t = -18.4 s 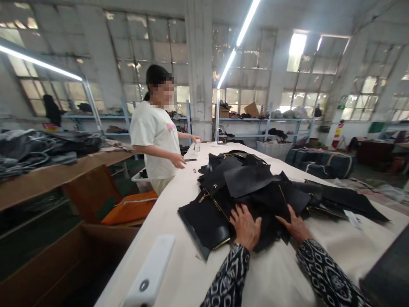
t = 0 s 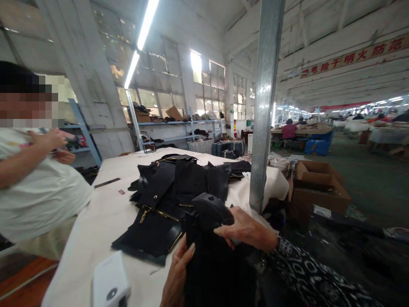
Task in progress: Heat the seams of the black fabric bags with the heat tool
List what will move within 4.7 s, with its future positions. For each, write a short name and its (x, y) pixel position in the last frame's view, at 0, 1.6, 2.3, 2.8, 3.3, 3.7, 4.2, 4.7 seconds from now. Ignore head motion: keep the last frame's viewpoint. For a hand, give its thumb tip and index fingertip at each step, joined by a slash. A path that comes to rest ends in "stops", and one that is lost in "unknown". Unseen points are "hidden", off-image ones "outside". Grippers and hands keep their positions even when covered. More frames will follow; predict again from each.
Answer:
black fabric bag with gold zipper: (214, 269) (216, 243) (223, 238) (224, 241) (226, 240) (225, 242) (224, 242) (215, 251)
black handheld heat tool: (216, 211) (254, 213) (235, 212) (240, 209) (231, 196) (233, 210) (229, 203) (253, 219)
left hand: (196, 242)/(192, 226) (195, 225)/(195, 209) (218, 215)/(215, 210) (217, 216)/(214, 210) (217, 216)/(214, 210) (216, 216)/(214, 210) (216, 216)/(214, 209) (205, 219)/(202, 216)
right hand: (219, 236)/(227, 241) (255, 228)/(257, 230) (237, 225)/(240, 228) (240, 220)/(240, 220) (231, 207)/(232, 210) (234, 221)/(238, 226) (229, 212)/(233, 215) (253, 234)/(258, 237)

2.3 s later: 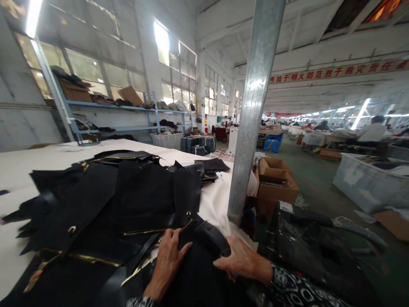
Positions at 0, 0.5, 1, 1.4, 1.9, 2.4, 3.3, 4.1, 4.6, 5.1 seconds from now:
black fabric bag with gold zipper: (195, 275) (197, 277) (199, 274) (198, 277) (197, 280) outside outside outside outside outside
black handheld heat tool: (213, 239) (221, 236) (206, 213) (210, 237) (203, 223) (241, 255) hidden outside outside outside
left hand: (187, 239)/(183, 230) (186, 240)/(182, 229) (186, 239)/(182, 230) (185, 240)/(182, 230) (185, 240)/(182, 230) (165, 266)/(161, 256) outside/(179, 305) outside outside outside
right hand: (218, 263)/(221, 266) (223, 258)/(222, 255) (207, 232)/(209, 236) (212, 255)/(218, 263) (204, 236)/(209, 240) (244, 284)/(251, 285) unknown

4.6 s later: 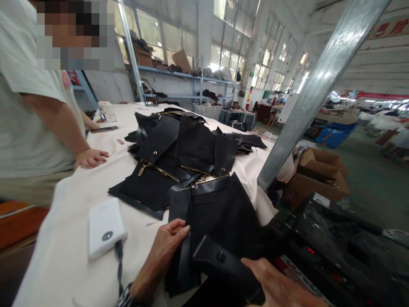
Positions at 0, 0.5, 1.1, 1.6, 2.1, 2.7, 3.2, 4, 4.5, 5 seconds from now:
black fabric bag with gold zipper: (211, 229) (209, 236) (204, 234) (212, 230) (219, 219) (216, 217) (217, 226) (160, 163) (184, 204) (180, 202)
black handheld heat tool: (229, 269) (220, 208) (231, 192) (239, 197) (248, 203) (221, 170) (215, 190) (287, 193) (277, 224) (237, 214)
left hand: (191, 225)/(187, 229) (190, 225)/(187, 232) (172, 227)/(168, 227) (187, 216)/(185, 213) (201, 206)/(195, 187) (201, 213)/(197, 190) (201, 213)/(200, 194) (191, 128)/(201, 111) (205, 232)/(212, 219) (202, 235)/(209, 221)
right hand: outside/(234, 274) (221, 229)/(228, 231) (230, 209)/(240, 216) unknown

